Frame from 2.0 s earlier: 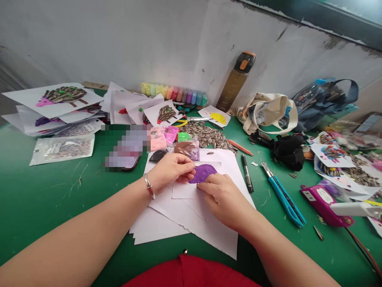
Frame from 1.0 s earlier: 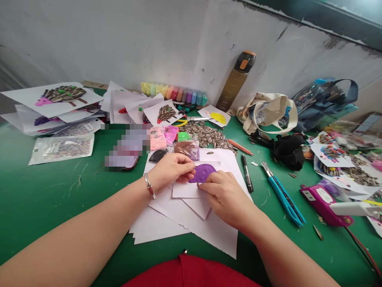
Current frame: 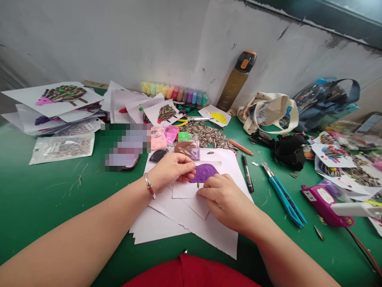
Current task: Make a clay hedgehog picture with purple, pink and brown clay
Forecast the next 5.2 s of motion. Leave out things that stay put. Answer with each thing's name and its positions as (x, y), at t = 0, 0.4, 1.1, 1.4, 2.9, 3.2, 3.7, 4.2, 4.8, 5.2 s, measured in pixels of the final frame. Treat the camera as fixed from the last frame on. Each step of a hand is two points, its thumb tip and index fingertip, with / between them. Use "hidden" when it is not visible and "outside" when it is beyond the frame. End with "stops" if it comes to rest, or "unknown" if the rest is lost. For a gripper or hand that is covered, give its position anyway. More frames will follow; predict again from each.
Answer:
small bag of brown clay: (184, 149) (184, 149) (184, 149) (184, 149) (184, 149) (185, 146) (188, 146) (190, 150) (193, 153) (194, 154)
left hand: (199, 166)/(196, 171) (199, 166)/(196, 171) (200, 166)/(196, 171) (200, 166)/(196, 171) (190, 155)/(190, 160) (184, 152)/(186, 153) (187, 158)/(192, 145) (192, 158)/(194, 141) (194, 163)/(198, 146) (196, 165)/(199, 148)
right hand: (208, 195)/(198, 199) (212, 189)/(197, 190) (207, 192)/(196, 193) (208, 189)/(195, 186) (209, 149)/(204, 152) (204, 150)/(199, 153) (205, 146)/(202, 149) (209, 146)/(205, 149) (204, 152)/(203, 153) (203, 153)/(204, 154)

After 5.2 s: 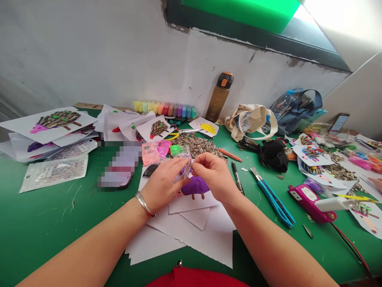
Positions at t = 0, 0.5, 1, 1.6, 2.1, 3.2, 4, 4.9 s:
small bag of brown clay: (185, 168) (185, 171) (182, 177) (183, 180) (186, 174) (188, 181) (146, 146) (142, 153)
left hand: (188, 178)/(191, 161) (186, 163)/(192, 175) (187, 168)/(188, 177) (184, 171)/(187, 182) (184, 174)/(190, 179) (186, 172)/(191, 175) (142, 146)/(136, 130) (182, 182)/(182, 190)
right hand: (194, 166)/(194, 167) (190, 167)/(192, 163) (192, 172)/(182, 172) (189, 171)/(183, 175) (193, 174)/(190, 166) (188, 168)/(191, 176) (228, 150)/(222, 146) (201, 164)/(195, 167)

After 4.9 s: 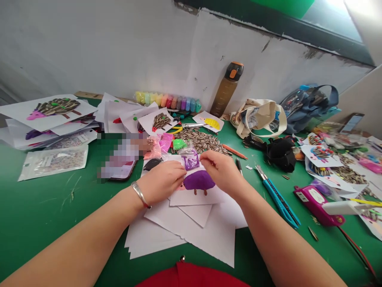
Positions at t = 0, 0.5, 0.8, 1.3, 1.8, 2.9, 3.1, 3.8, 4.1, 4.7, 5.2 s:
left hand: (184, 177)/(183, 185) (184, 181)/(184, 185) (185, 182)/(186, 184) (185, 180)/(186, 184) (185, 180)/(185, 183) (187, 183)/(188, 182) stops
right hand: (204, 160)/(199, 162) (192, 179)/(189, 186) (191, 180)/(189, 187) (190, 182)/(191, 187) (188, 183)/(191, 189) (193, 182)/(190, 187) (193, 181)/(191, 187) (194, 181)/(191, 188) (196, 181)/(194, 188) (194, 183)/(193, 190) (195, 183)/(189, 189)

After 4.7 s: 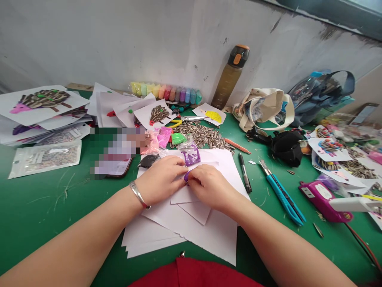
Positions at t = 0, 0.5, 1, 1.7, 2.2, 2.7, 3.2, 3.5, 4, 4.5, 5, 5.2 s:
white card with purple clay hedgehog: (190, 187) (192, 186) (191, 187) (194, 185) (191, 187) (191, 187) (190, 188) (193, 185) (198, 182) stops
striped sunflower seed: hidden hidden hidden (193, 180) hidden hidden hidden (193, 183) (221, 171) (220, 176) (219, 178) (221, 176)
right hand: (193, 179)/(193, 187) (194, 180)/(189, 185) (194, 180)/(193, 188) (200, 179)/(195, 186) (194, 180)/(191, 187) (191, 182)/(192, 187) (191, 185)/(190, 192) (200, 181)/(196, 187) (226, 170)/(224, 175) (226, 174)/(225, 180) (231, 181)/(227, 187) (228, 176)/(226, 183)

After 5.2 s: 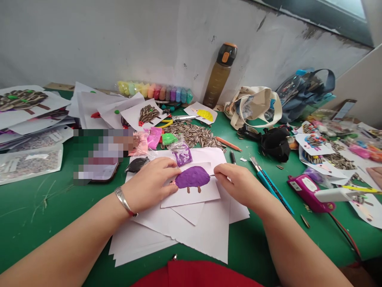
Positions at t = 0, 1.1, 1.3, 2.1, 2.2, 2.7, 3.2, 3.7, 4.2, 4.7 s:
striped sunflower seed: (213, 175) (213, 178) (211, 177) (212, 178) (211, 178) (212, 178) (213, 175) (211, 177) (211, 175) (189, 182)
right hand: (219, 175)/(217, 182) (219, 176)/(217, 181) (215, 175)/(214, 180) (216, 175)/(214, 180) (216, 174)/(214, 179) (217, 175)/(215, 180) (217, 173)/(214, 176) (215, 174)/(212, 177) (216, 172)/(214, 176) (195, 181)/(190, 187)

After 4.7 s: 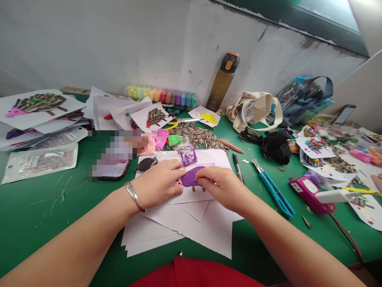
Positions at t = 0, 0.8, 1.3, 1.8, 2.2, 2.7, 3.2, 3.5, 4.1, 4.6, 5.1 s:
striped sunflower seed: (195, 180) hidden hidden hidden hidden hidden hidden hidden (204, 156) stops
right hand: (201, 180)/(195, 185) (187, 182)/(185, 187) (187, 181)/(185, 186) (188, 181)/(187, 186) (196, 175)/(194, 180) (209, 164)/(204, 168) (222, 167)/(213, 170) (220, 168)/(209, 166) (218, 164)/(209, 163) (224, 178)/(214, 182) (225, 180)/(216, 185)

